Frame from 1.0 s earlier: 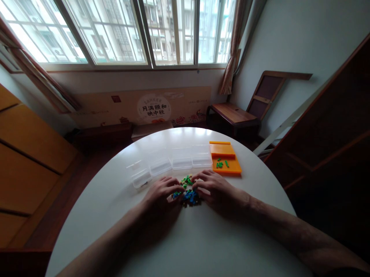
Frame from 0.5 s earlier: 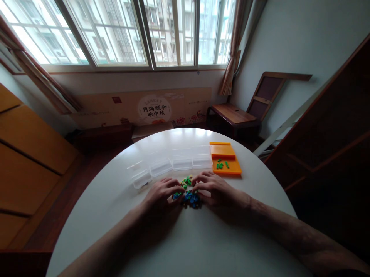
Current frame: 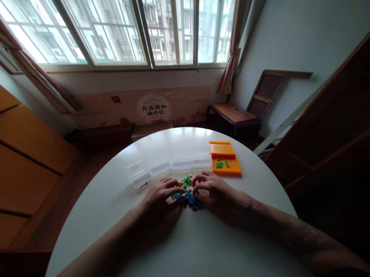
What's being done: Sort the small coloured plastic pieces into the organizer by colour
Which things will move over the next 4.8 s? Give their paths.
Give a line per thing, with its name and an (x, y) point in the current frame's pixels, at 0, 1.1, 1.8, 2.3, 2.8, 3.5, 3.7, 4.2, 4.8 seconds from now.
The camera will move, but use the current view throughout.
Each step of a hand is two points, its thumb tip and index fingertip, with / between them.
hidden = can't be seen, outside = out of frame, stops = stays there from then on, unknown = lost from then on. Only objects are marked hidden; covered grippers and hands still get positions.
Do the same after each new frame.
small green plastic piece: (193, 192) (217, 166) hidden hidden hidden hidden hidden hidden hidden
small green plastic piece: hidden hidden hidden hidden hidden hidden hidden (188, 191) (217, 163)
left hand: (184, 197)/(186, 195) (187, 196)/(188, 195) (183, 190)/(185, 189) (184, 189)/(186, 187) (185, 190)/(185, 186) (183, 189)/(186, 186) (185, 189)/(183, 186) (190, 195)/(187, 193) (184, 193)/(185, 193)
right hand: (195, 197)/(194, 196) (218, 168)/(218, 168) (202, 191)/(206, 192) (200, 190)/(199, 192) (201, 184)/(199, 185) (211, 167)/(212, 168) (199, 184)/(198, 184) (193, 194)/(189, 192) (218, 161)/(217, 163)

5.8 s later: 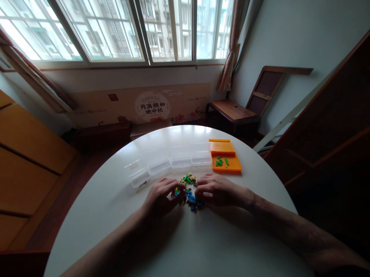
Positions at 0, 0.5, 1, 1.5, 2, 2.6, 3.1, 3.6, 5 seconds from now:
small green plastic piece: (195, 193) (218, 163) hidden hidden hidden hidden hidden hidden hidden
small green plastic piece: hidden hidden hidden hidden hidden hidden (190, 190) (212, 164) hidden
left hand: (184, 191)/(184, 191) (182, 187)/(183, 184) (185, 190)/(185, 186) (182, 189)/(186, 188) (182, 190)/(188, 188) (185, 188)/(185, 188) (188, 194)/(189, 194) (182, 189)/(184, 187) (189, 193)/(190, 191)
right hand: (200, 195)/(199, 198) (219, 161)/(220, 163) (214, 166)/(216, 166) (201, 182)/(201, 183) (201, 183)/(200, 184) (199, 187)/(198, 186) (193, 195)/(191, 193) (214, 166)/(214, 166) (191, 196)/(191, 194)

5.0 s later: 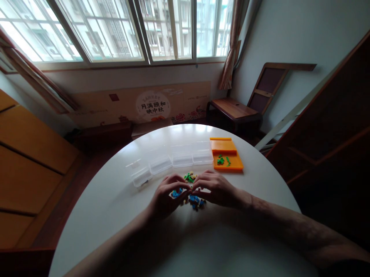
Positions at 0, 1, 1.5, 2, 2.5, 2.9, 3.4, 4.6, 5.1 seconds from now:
left hand: (191, 191)/(192, 190) (174, 189)/(175, 189) (174, 190)/(175, 189) (174, 187)/(174, 188) (180, 185)/(181, 184) (187, 193)/(184, 190) (190, 196)/(186, 195) (174, 193)/(175, 192) (176, 189)/(176, 192)
right hand: (193, 194)/(193, 192) (215, 162)/(218, 163) (214, 162)/(217, 165) (213, 162)/(216, 165) (201, 185)/(199, 185) (194, 195)/(191, 192) (192, 193)/(192, 193) (217, 160)/(219, 161) (214, 159)/(217, 164)

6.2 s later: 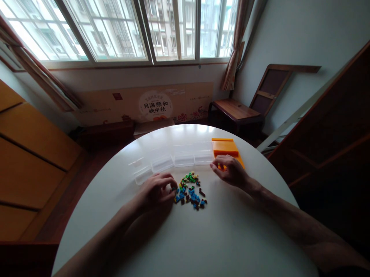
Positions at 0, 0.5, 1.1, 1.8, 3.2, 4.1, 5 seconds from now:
small green plastic piece: hidden hidden (190, 189) (217, 161) hidden hidden hidden
left hand: (175, 191)/(176, 190) (175, 182)/(177, 183) (191, 192)/(187, 191) (171, 186)/(173, 184) (185, 184)/(184, 186) (185, 186)/(188, 182) (187, 187)/(189, 179)
right hand: (212, 165)/(215, 170) (205, 175)/(210, 180) (195, 195)/(193, 190) (218, 162)/(218, 163) (198, 188)/(198, 185) (208, 170)/(208, 172) (210, 166)/(212, 169)

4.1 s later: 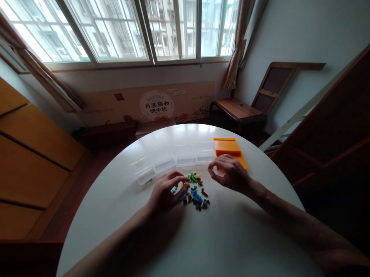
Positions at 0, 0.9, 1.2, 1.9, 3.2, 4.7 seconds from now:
small green plastic piece: hidden hidden hidden (196, 187) (221, 159) hidden
left hand: (188, 186)/(191, 182) (190, 187)/(192, 179) (186, 183)/(187, 183) (195, 191)/(194, 190) (187, 183)/(191, 181) (195, 199)/(197, 192)
right hand: (211, 170)/(211, 172) (213, 166)/(215, 169) (206, 178)/(207, 181) (198, 191)/(198, 190) (223, 158)/(222, 160) (214, 166)/(218, 170)

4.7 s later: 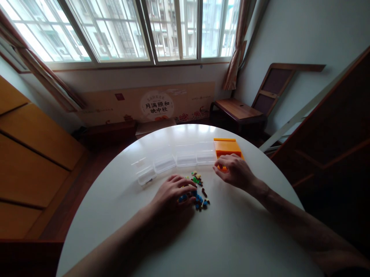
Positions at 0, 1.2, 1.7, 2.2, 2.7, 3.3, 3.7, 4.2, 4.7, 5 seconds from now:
left hand: (195, 199)/(198, 192) (196, 192)/(194, 190) (190, 187)/(189, 187) stops
right hand: (215, 166)/(218, 170) (199, 196)/(197, 191) (214, 168)/(214, 169) (210, 176)/(208, 173) (203, 184)/(201, 184) (206, 186)/(204, 188) (202, 185)/(201, 187) (226, 158)/(227, 158) (231, 176)/(231, 179) (235, 174)/(233, 175)

